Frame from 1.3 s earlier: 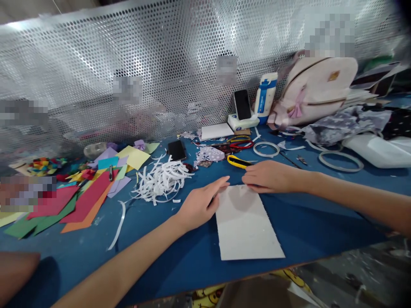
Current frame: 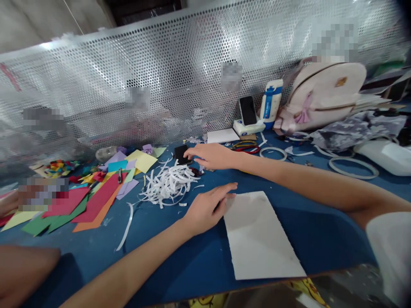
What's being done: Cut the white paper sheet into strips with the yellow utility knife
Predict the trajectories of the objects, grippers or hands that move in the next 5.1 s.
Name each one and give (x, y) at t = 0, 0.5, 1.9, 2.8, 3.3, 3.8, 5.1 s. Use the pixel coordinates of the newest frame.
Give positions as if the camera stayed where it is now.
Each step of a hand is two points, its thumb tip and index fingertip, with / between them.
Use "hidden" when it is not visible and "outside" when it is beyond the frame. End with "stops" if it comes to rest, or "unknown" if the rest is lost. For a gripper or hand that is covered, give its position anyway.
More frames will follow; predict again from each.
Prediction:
white paper sheet: (259, 234) (259, 234) (242, 212) (233, 202) (238, 191) stops
left hand: (237, 207)/(239, 192) (233, 205)/(240, 193) (208, 184)/(221, 181) (217, 182)/(220, 180) (209, 181)/(220, 179) (209, 181)/(220, 175) (209, 179)/(219, 174)
right hand: (194, 160)/(184, 158) (184, 165)/(181, 158) unknown

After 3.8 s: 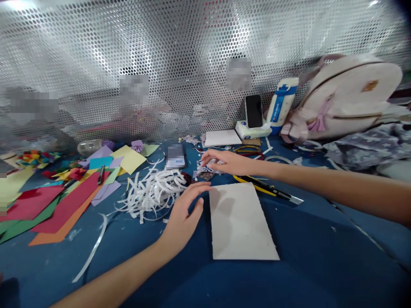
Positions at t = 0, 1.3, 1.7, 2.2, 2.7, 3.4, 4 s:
yellow utility knife: (261, 186) (261, 186) (261, 186) (261, 186) (256, 178) (269, 158) (274, 154)
left hand: (202, 197)/(216, 191) (202, 195)/(215, 189) (206, 194)/(217, 187) (203, 196)/(209, 183) (204, 195)/(206, 180) (203, 196)/(214, 184) (203, 211)/(226, 195)
right hand: (209, 166)/(200, 163) (214, 172)/(202, 163) (250, 178)/(242, 171) (249, 175)/(244, 168) (247, 184)/(241, 168) (267, 167)/(264, 150) (257, 171)/(252, 171)

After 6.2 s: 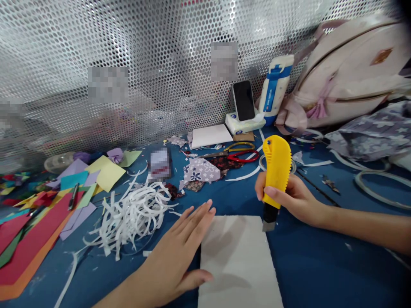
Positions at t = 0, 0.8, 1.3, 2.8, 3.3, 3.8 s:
yellow utility knife: (275, 179) (270, 180) stops
left hand: (218, 290)/(216, 213) (210, 274)/(216, 219) (147, 162)/(154, 143) unknown
right hand: (262, 189)/(261, 200) (258, 184)/(257, 199) (256, 184)/(256, 198) stops

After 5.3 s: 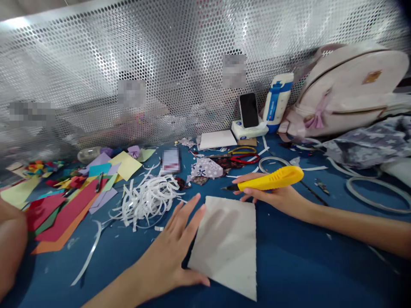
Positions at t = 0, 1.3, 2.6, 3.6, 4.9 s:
white paper sheet: (227, 242) (255, 261) (242, 239) (253, 252) (253, 252)
yellow utility knife: (267, 181) (295, 205) (269, 181) (271, 193) (277, 185)
left hand: (213, 292)/(205, 210) (212, 245)/(202, 191) (210, 262)/(208, 191) (199, 220)/(193, 227) (212, 239)/(218, 207)
right hand: (243, 189)/(233, 185) (268, 206)/(254, 193) (246, 182)/(237, 184) (245, 187)/(238, 183) (252, 182)/(243, 180)

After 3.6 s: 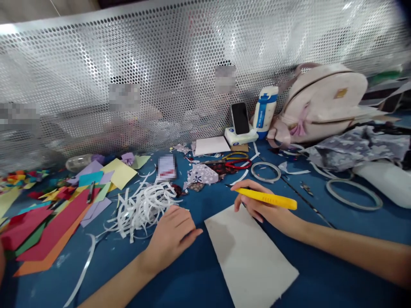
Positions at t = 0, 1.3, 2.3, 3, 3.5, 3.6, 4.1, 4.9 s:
yellow utility knife: (265, 198) (269, 189) stops
left hand: (199, 226)/(192, 234) (212, 244)/(216, 212) (213, 245)/(218, 216) (212, 246)/(217, 218) stops

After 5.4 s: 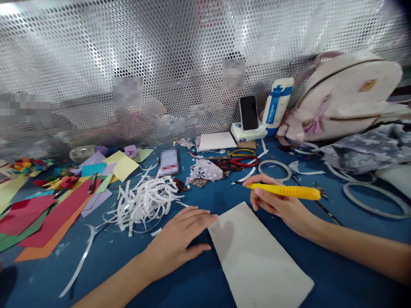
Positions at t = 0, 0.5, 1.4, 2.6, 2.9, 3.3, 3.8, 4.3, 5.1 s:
yellow utility knife: (281, 191) (283, 188) (309, 194) (298, 229) (281, 214) (262, 195) (260, 198) (267, 196) (265, 200)
left hand: (212, 245)/(220, 220) (212, 246)/(220, 220) (220, 260)/(228, 209) (227, 277)/(252, 196) (226, 275)/(253, 200) (227, 275)/(254, 200) (227, 274)/(254, 209) stops
right hand: (253, 188)/(245, 185) (258, 185)/(247, 185) (269, 186)/(262, 192) (275, 251)/(250, 236) (263, 239)/(247, 221) (254, 208)/(245, 211) (248, 211)/(243, 215) (254, 211)/(246, 212) (254, 216)/(245, 216)

